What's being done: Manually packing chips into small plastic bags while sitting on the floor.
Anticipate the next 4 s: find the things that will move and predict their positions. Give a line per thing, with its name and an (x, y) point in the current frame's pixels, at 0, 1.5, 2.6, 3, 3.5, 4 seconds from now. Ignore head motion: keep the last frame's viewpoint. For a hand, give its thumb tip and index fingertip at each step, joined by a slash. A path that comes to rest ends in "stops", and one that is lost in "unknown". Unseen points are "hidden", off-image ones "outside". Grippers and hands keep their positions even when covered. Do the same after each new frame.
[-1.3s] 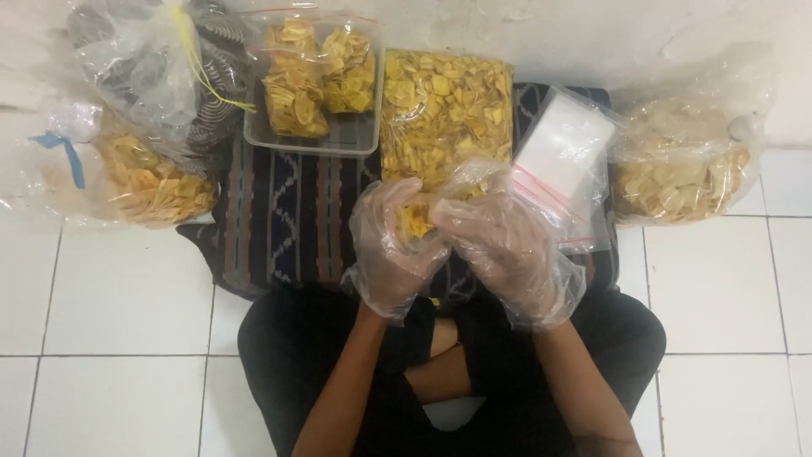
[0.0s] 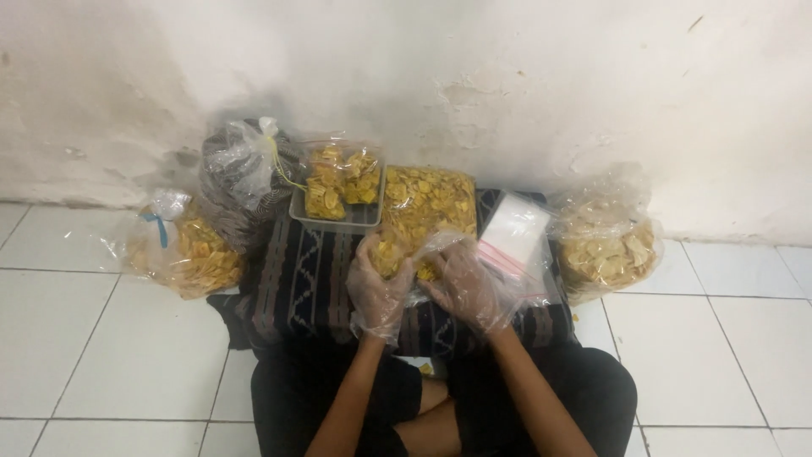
small clear zip bag of chips: (387, 255) (389, 248) (381, 246) (385, 243) (388, 244) (389, 233)
left hand: (414, 258)/(376, 235) (407, 275)/(389, 237) (395, 252)/(384, 232) (400, 249)/(387, 233) (408, 246)/(392, 229) (410, 240)/(387, 218)
right hand: (419, 285)/(425, 260) (416, 250)/(414, 249) (387, 246)/(398, 245) (398, 257)/(409, 271) (429, 259)/(432, 267) (439, 270)/(447, 276)

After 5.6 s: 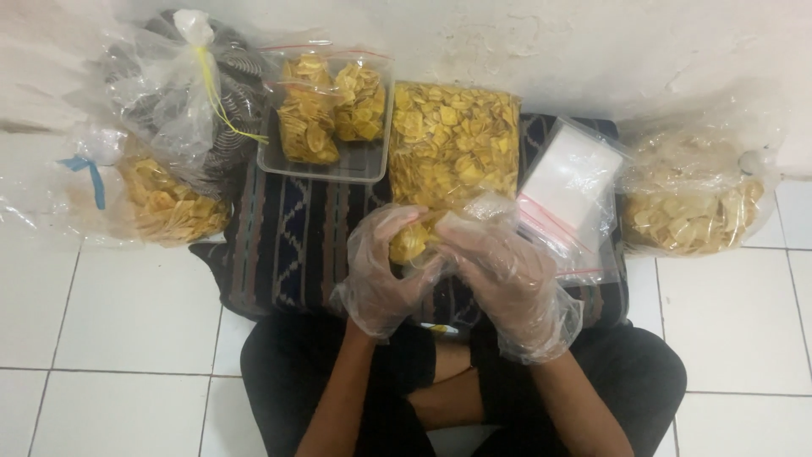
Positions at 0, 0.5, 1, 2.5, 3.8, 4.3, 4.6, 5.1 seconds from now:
small clear zip bag of chips: (410, 241) (395, 218) (388, 222) (373, 225) (387, 238) (372, 233) (370, 230) (391, 235)
left hand: (448, 252)/(416, 213) (434, 248)/(379, 189) (411, 249)/(390, 198) (397, 244)/(369, 184) (422, 251)/(388, 195) (411, 243)/(364, 186) (390, 236)/(354, 192) (417, 246)/(388, 201)
right hand: (436, 247)/(452, 239) (468, 230)/(485, 242) (453, 267)/(463, 264) (476, 231)/(485, 240) (470, 231)/(484, 229) (463, 234)/(483, 234) (480, 228)/(502, 238) (446, 248)/(478, 234)

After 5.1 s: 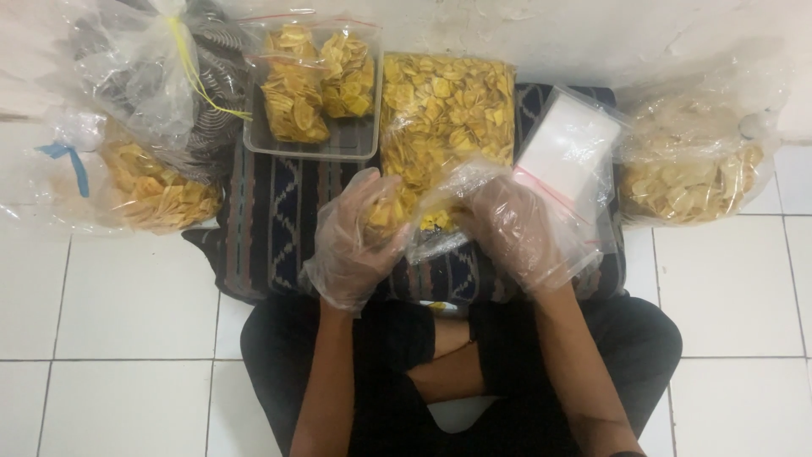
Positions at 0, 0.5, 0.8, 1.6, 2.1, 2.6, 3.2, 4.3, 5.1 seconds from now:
small clear zip bag of chips: (386, 212) (386, 214) (402, 228) (421, 240) (397, 220) (374, 209) (382, 216) (412, 234) (378, 206)
left hand: (412, 223)/(381, 177) (422, 220)/(397, 187) (432, 231)/(415, 201) (449, 250)/(430, 212) (440, 220)/(401, 168) (398, 221)/(365, 163) (413, 225)/(369, 179) (445, 229)/(426, 197) (414, 211)/(362, 173)
right hand: (442, 224)/(475, 209) (476, 220)/(477, 213) (472, 231)/(484, 222) (435, 242)/(472, 248) (483, 227)/(501, 221) (453, 211)/(480, 207) (478, 212)/(487, 204) (446, 224)/(455, 214) (484, 217)/(508, 219)

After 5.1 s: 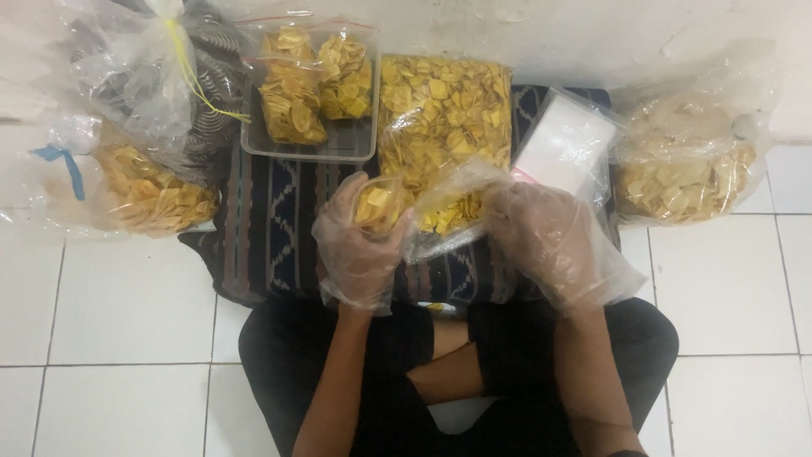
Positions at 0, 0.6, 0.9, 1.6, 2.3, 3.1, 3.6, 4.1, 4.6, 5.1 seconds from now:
small clear zip bag of chips: (378, 207) (366, 224) (372, 226) (398, 235) (397, 235) (382, 224) (360, 202) (371, 216) stops
yellow banana chip: hidden hidden (474, 202) (455, 226) (408, 237) hidden hidden hidden hidden hidden
left hand: (413, 213)/(362, 174) (402, 216)/(346, 180) (412, 214)/(361, 181) (426, 230)/(402, 200) (410, 239)/(393, 209) (410, 214)/(380, 186) (398, 205)/(350, 173) (395, 211)/(358, 188) (393, 211)/(359, 185) (391, 212)/(364, 184)
right hand: (483, 218)/(506, 219) (470, 215)/(485, 212) (473, 205)/(486, 201) (449, 226)/(453, 217) (423, 239)/(424, 236) (440, 223)/(448, 217) (445, 210)/(469, 216) (439, 219)/(453, 222) (420, 222)/(439, 227) (449, 240)/(470, 244)

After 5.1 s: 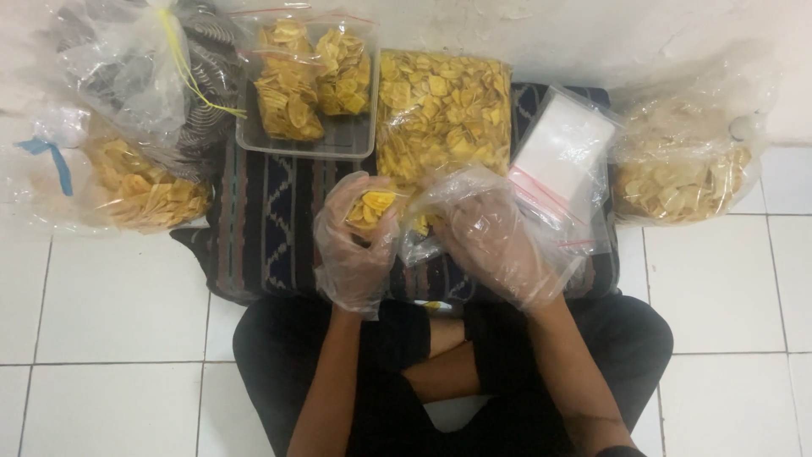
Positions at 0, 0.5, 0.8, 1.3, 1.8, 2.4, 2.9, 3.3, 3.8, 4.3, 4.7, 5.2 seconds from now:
small clear zip bag of chips: (372, 209) (375, 207) (370, 207) (369, 201) (398, 208) (410, 210) (408, 211) (405, 211) (412, 203) (391, 191) (378, 184) (369, 198)
left hand: (391, 210)/(364, 181) (392, 208)/(364, 180) (396, 206)/(364, 171) (398, 206)/(324, 161) (413, 212)/(376, 165) (421, 219)/(391, 173) (421, 222)/(392, 172) (414, 216)/(377, 166) (429, 226)/(383, 164) (420, 214)/(367, 159) (405, 211)/(353, 160) (400, 211)/(341, 157)
right hand: (448, 238)/(469, 242) (415, 221)/(441, 225) (423, 227)/(447, 225) (484, 236)/(464, 215) (514, 249)/(480, 223) (457, 235)/(433, 212) (449, 230)/(432, 210) (435, 240)/(427, 214) (447, 213)/(465, 200) (478, 188)/(488, 196) (464, 205)/(477, 202) (460, 179)/(473, 189)

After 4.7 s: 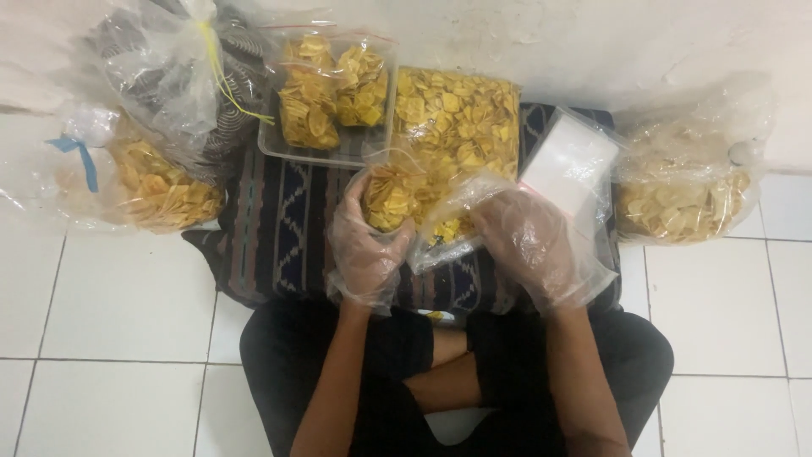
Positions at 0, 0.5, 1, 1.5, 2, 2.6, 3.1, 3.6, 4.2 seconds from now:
small clear zip bag of chips: (391, 194) (382, 207) (386, 200) (373, 206) (375, 209) (368, 220) (377, 213) (383, 206) (385, 204)
left hand: (416, 221)/(368, 171) (411, 220)/(358, 167) (416, 220)/(367, 178) (392, 223)/(366, 185) (397, 222)/(372, 195) (406, 229)/(364, 184) (410, 223)/(379, 180) (411, 212)/(386, 174) (409, 209)/(381, 173)
right hand: (473, 217)/(485, 214) (468, 193)/(481, 202) (469, 197)/(481, 203) (414, 238)/(426, 219) (439, 240)/(443, 217) (395, 204)/(389, 181) (411, 230)/(408, 202) (416, 224)/(402, 191) (462, 249)/(463, 229)

